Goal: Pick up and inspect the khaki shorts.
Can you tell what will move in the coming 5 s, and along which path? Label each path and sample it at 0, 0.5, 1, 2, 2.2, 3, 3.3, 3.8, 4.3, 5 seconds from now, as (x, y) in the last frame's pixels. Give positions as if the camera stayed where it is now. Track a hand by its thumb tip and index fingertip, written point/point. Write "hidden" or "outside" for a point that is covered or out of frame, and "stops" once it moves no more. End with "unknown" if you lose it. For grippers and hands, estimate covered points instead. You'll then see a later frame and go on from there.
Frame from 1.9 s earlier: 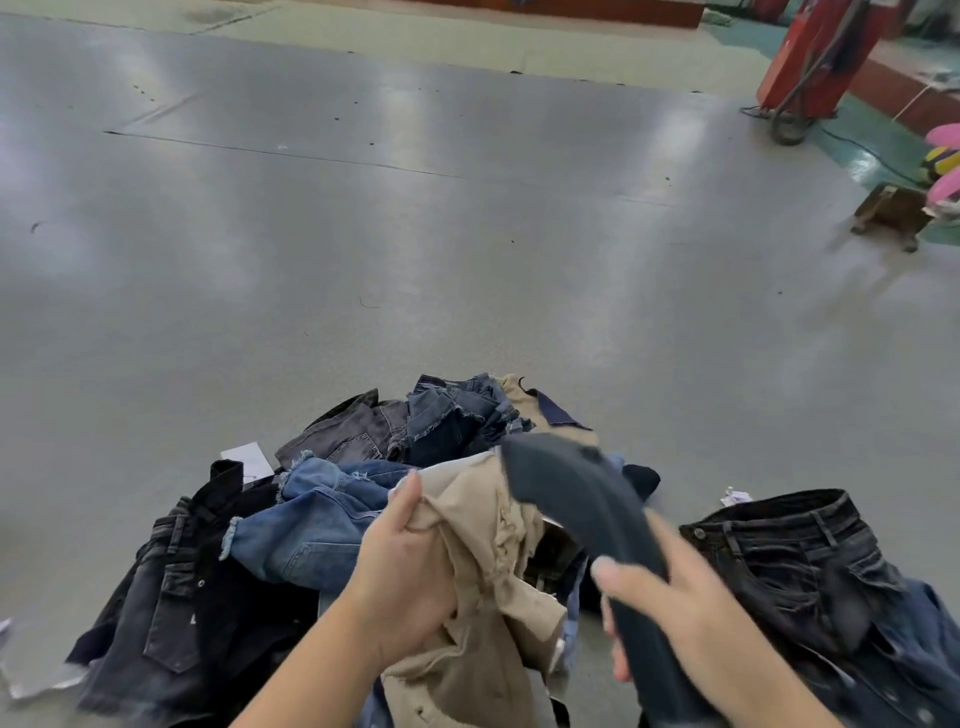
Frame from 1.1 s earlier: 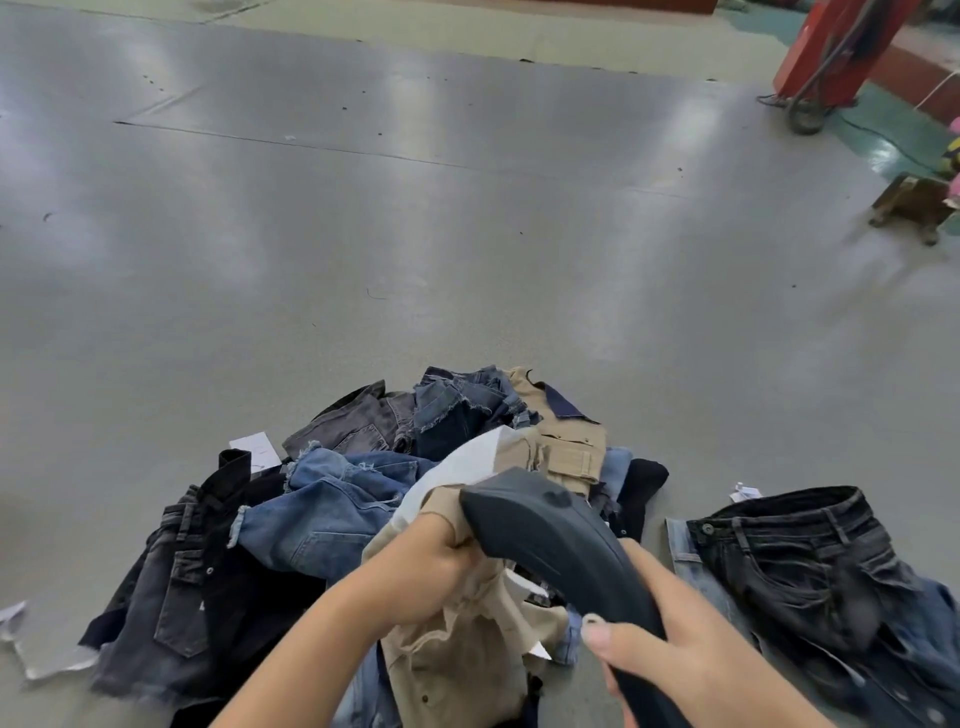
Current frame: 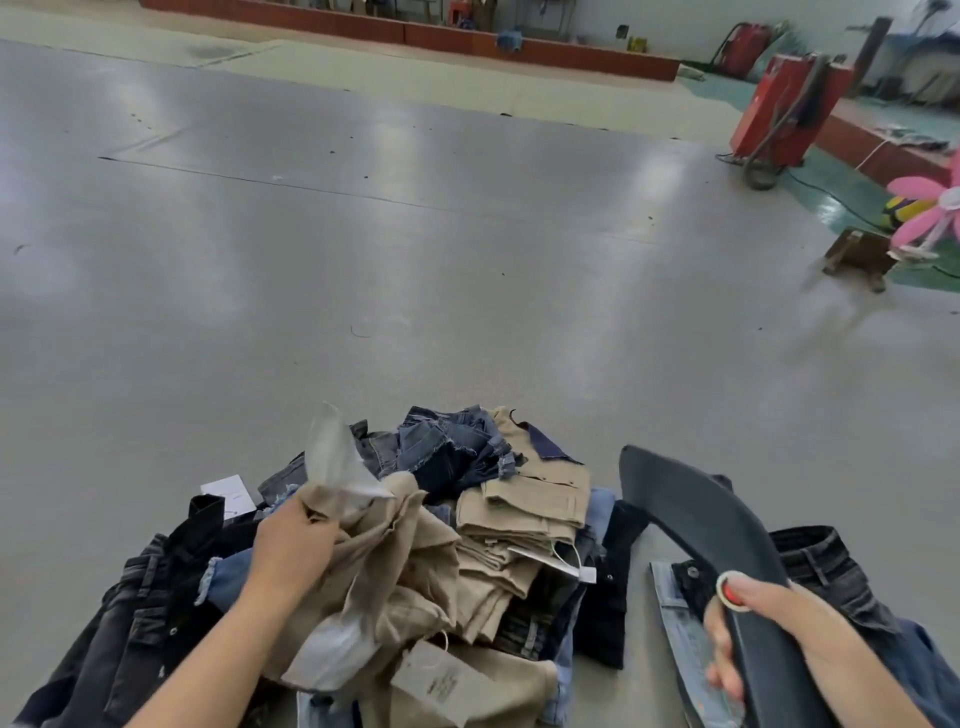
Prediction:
khaki shorts: (367, 570) (449, 537) (419, 550) (469, 566) (461, 570) (467, 548) (463, 572) (452, 569) (447, 557) (484, 585)
dark handheld nozzle with hose: (730, 552) (652, 542) (616, 560) (615, 543) (582, 562) (603, 532) (598, 554) (594, 565) (602, 565) (650, 539)
left hand: (337, 495)/(337, 517) (441, 503)/(449, 486) (352, 590)/(336, 546) (415, 492)/(451, 495) (423, 499)/(465, 493) (439, 513)/(474, 492) (417, 501)/(466, 495) (405, 483)/(479, 489) (429, 510)/(458, 465) (446, 530)/(476, 514)
right hand: (700, 621)/(706, 640) (617, 584)/(616, 566) (583, 586)/(591, 572) (578, 584)/(591, 558) (539, 608)/(559, 554) (568, 542)/(579, 561) (580, 614)/(569, 575) (567, 643)/(558, 564) (578, 648)/(579, 586) (623, 573)/(620, 570)

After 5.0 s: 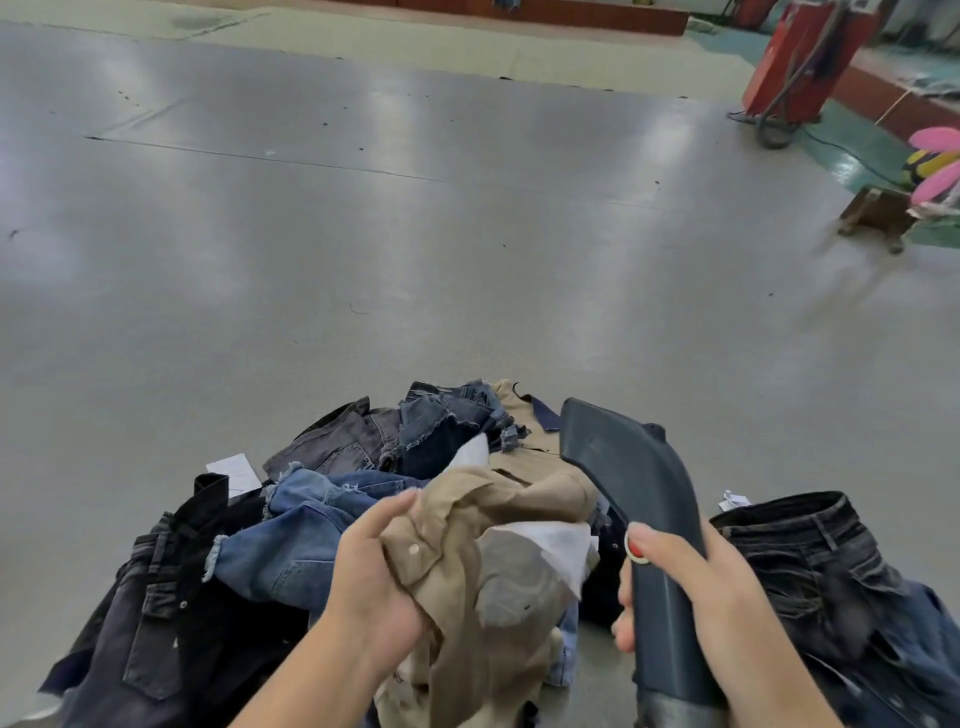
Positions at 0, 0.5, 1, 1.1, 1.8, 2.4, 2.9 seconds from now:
khaki shorts: (480, 555) (439, 494) (464, 512) (443, 514) (430, 535) (451, 528) (413, 541)
dark handheld nozzle with hose: (650, 506) (637, 511) (656, 499) (615, 533) (578, 543) (637, 478) (530, 557)
left hand: (439, 501)/(472, 485) (426, 522)/(455, 484) (437, 541)/(469, 493) (434, 528)/(465, 497) (399, 489)/(436, 466) (393, 466)/(444, 452) (374, 451)/(454, 445)
right hand: (620, 540)/(619, 538) (582, 593)/(606, 552) (601, 564)/(623, 544) (596, 607)/(579, 561) (557, 597)/(535, 530) (604, 497)/(607, 506) (519, 645)/(505, 556)

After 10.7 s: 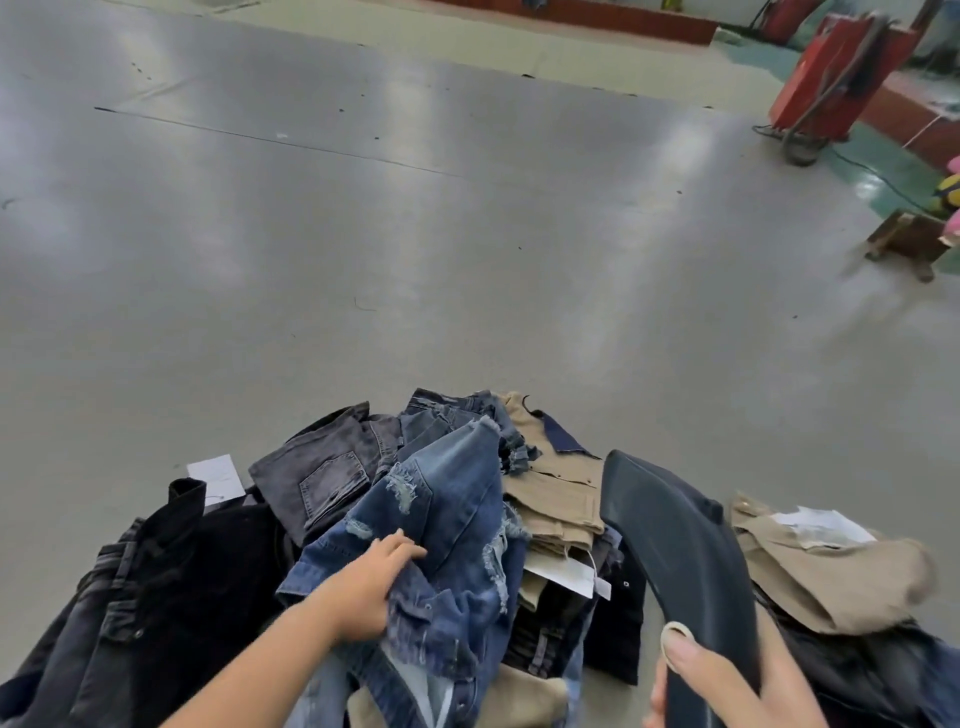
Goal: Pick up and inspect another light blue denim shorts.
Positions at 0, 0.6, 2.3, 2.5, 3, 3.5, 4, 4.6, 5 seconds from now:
light blue frayed denim shorts: hidden (449, 567) hidden (429, 513) (489, 585) (401, 473) (368, 479) (420, 511) (463, 627)
dark handheld nozzle with hose: hidden (741, 558) hidden (728, 562) (663, 568) (556, 596) (564, 683) (576, 680) (598, 608)

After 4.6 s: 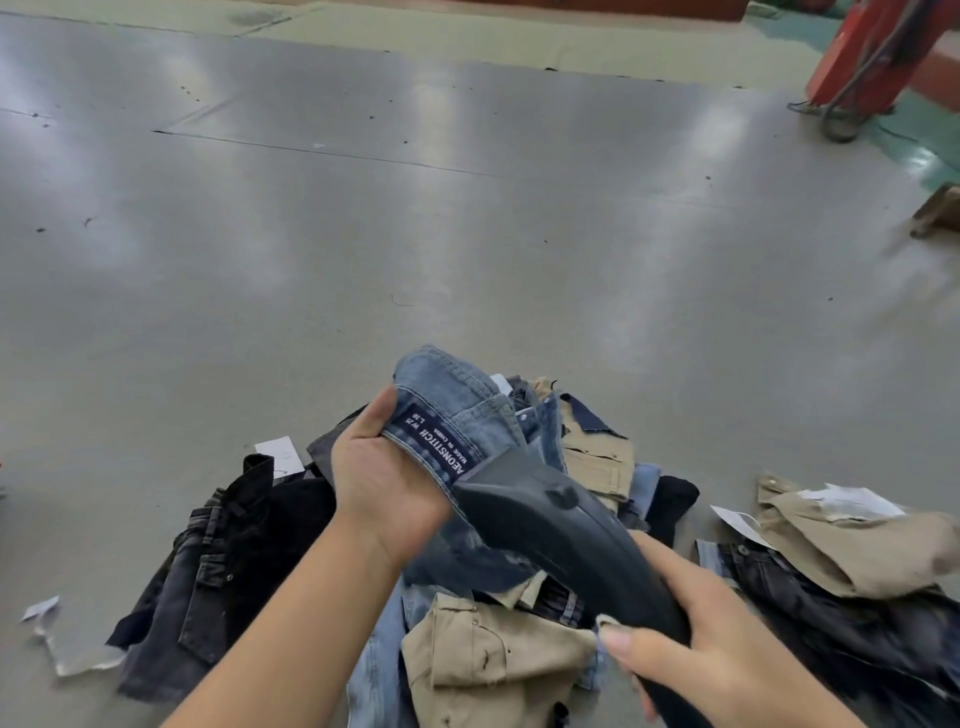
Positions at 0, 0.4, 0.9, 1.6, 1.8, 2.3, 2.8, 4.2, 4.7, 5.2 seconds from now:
light blue frayed denim shorts: (465, 450) (501, 541) (522, 543) (551, 555) (534, 590) (542, 546) (525, 597) (494, 583) (532, 584) (553, 594)
dark handheld nozzle with hose: (585, 551) (601, 501) (586, 503) (655, 490) (693, 502) (682, 474) (667, 455) (594, 572) (687, 531) (712, 495)
left hand: (407, 389)/(464, 379) (438, 412)/(509, 411) (484, 430)/(555, 443) (517, 436)/(592, 463) (560, 541)/(558, 513) (546, 487)/(565, 488) (497, 460)/(487, 526) (425, 430)/(534, 458) (420, 443)/(548, 472) (518, 488)/(543, 510)
right hand: (592, 634)/(577, 519) (592, 584)/(575, 500) (586, 585)/(559, 511) (649, 546)/(639, 526) (692, 584)/(667, 532) (644, 551)/(639, 490) (645, 524)/(628, 526) (597, 654)/(586, 541) (675, 610)/(663, 574) (689, 546)/(679, 543)

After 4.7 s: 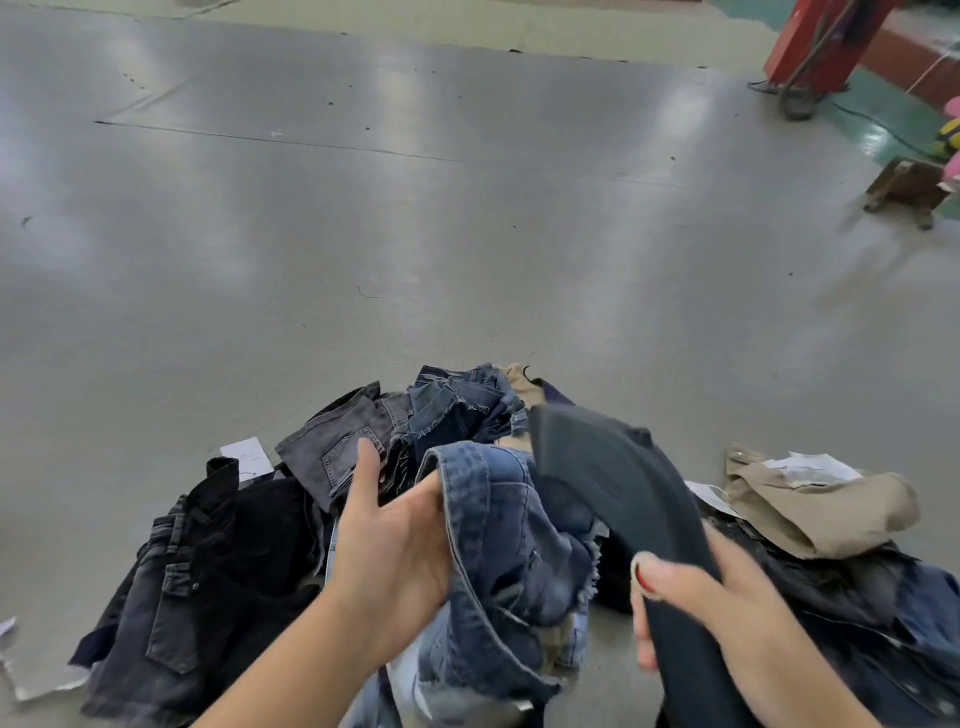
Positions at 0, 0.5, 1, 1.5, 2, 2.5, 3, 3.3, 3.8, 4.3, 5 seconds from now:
light blue frayed denim shorts: (495, 570) (519, 578) (496, 576) (520, 575) (478, 565) (503, 573) (489, 551) (470, 539) (493, 537) (506, 542) (452, 528)
dark handheld nozzle with hose: (642, 507) (667, 470) (595, 554) (636, 511) (664, 492) (668, 489) (653, 504) (629, 533) (623, 514) (666, 496) (596, 552)
left hand: (375, 436)/(509, 457) (480, 475)/(508, 496) (492, 527)/(530, 510) (484, 568)/(526, 540) (481, 541)/(494, 521) (445, 481)/(492, 509) (483, 497)/(500, 508) (464, 476)/(500, 481) (474, 507)/(518, 510) (482, 500)/(527, 511) (462, 501)/(504, 507)
right hand: (631, 587)/(620, 552) (645, 522)/(637, 519) (590, 636)/(560, 535) (606, 554)/(613, 553) (637, 541)/(639, 539) (639, 543)/(643, 540) (616, 562)/(625, 524) (614, 612)/(619, 513) (611, 584)/(590, 528) (650, 574)/(645, 552) (602, 653)/(573, 520)

